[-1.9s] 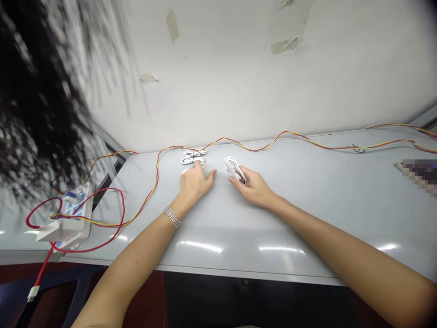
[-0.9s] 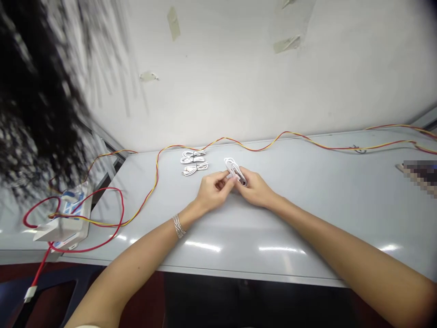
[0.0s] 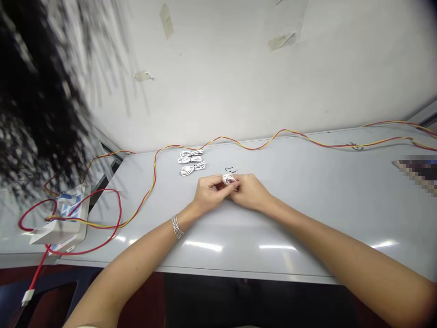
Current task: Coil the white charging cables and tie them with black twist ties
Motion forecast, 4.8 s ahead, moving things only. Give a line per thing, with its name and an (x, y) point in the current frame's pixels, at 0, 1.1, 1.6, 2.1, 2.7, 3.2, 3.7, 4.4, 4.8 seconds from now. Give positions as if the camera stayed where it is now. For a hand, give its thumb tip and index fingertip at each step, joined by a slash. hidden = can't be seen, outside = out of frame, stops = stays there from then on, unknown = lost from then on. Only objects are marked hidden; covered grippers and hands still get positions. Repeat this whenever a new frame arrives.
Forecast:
coiled white charging cable: (229, 179) (228, 175) (228, 174) (224, 172) (220, 168) (220, 175) (222, 171) (221, 175) (222, 177)
black twist tie: (230, 169) (230, 169) (230, 169) (230, 169) (232, 168) (231, 171) (225, 179) (223, 173) (222, 169)
left hand: (237, 183)/(232, 190) (237, 186)/(234, 180) (232, 182)/(233, 182) unknown
right hand: (229, 189)/(228, 192) (225, 189)/(226, 189) (224, 188)/(225, 190) (237, 172)/(236, 168) (239, 170)/(236, 170) (232, 171)/(230, 173) (229, 179)/(226, 182) (228, 178)/(227, 182) (228, 181)/(229, 184)

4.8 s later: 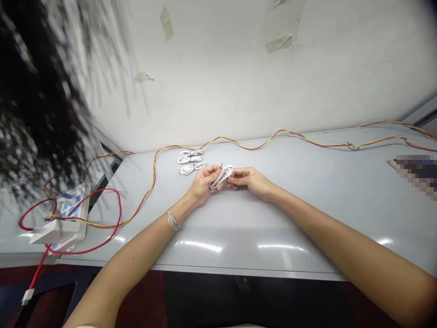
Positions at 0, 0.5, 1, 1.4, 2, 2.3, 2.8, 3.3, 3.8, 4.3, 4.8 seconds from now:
left hand: (224, 170)/(223, 176) (223, 168)/(217, 170) (228, 173)/(222, 174) (231, 177)/(224, 175) (229, 174)/(222, 177) (228, 178)/(223, 180) (221, 179)/(222, 183) (221, 179)/(223, 181) (225, 180)/(227, 176) (226, 180)/(229, 175) (227, 181)/(232, 171)
right hand: (227, 181)/(228, 183) (226, 184)/(227, 189) (224, 176)/(228, 186) (225, 174)/(231, 186) (226, 174)/(233, 186) (226, 173)/(235, 185) (225, 172)/(231, 184) (222, 181)/(226, 178) (223, 180)/(229, 177) stops

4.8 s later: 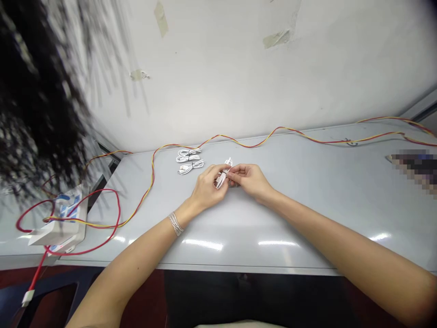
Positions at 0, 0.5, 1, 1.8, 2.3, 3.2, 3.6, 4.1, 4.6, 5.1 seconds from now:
coiled white charging cable: (224, 174) (226, 173) (224, 167) (225, 171) (220, 173) (221, 169) (224, 176) (212, 155) stops
coiled white charging cable: (191, 167) (191, 167) (191, 167) (191, 167) (191, 167) (191, 167) (191, 167) (191, 167) (193, 165) (220, 171)
black twist tie: (225, 171) (226, 170) (226, 170) (226, 172) (226, 171) (226, 170) (223, 174) (211, 154) stops
black twist tie: (193, 166) (193, 166) (193, 166) (193, 166) (193, 166) (193, 166) (193, 166) (202, 168) (211, 169) (220, 171)
left hand: (226, 180)/(231, 169) (218, 175)/(229, 165) (227, 173)/(226, 172) (227, 174)/(229, 177) (221, 168)/(226, 181) (226, 172)/(226, 170) (224, 167)/(222, 168) (217, 167)/(206, 145) (197, 170)/(197, 158) (223, 167)/(219, 158)
right hand: (223, 175)/(229, 175) (224, 172)/(230, 172) (226, 170)/(229, 171) (229, 169)/(231, 173) (228, 172)/(229, 176) (229, 170)/(230, 175) (227, 171)/(227, 171) (231, 167)/(232, 162) (231, 171)/(230, 166) (227, 175)/(226, 168)

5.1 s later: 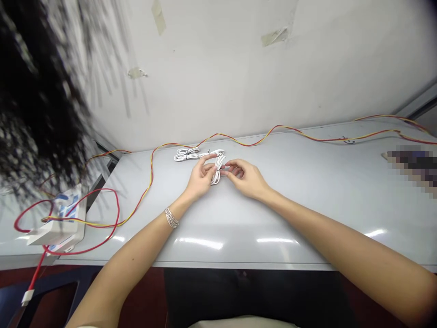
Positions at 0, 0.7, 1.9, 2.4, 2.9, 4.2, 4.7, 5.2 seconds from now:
left hand: (222, 165)/(218, 157) (221, 171)/(216, 160) (221, 171)/(222, 166) (219, 169)/(224, 169) (221, 172)/(225, 166) (219, 169)/(221, 169) stops

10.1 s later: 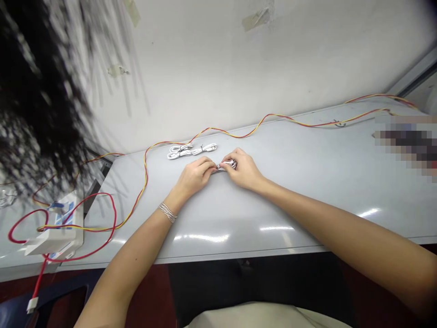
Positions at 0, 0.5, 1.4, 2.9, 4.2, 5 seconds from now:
left hand: (215, 168)/(217, 170) (215, 168)/(213, 171) (215, 173)/(213, 175) (218, 171)/(217, 161) (218, 166)/(219, 163) (215, 164)/(216, 159)

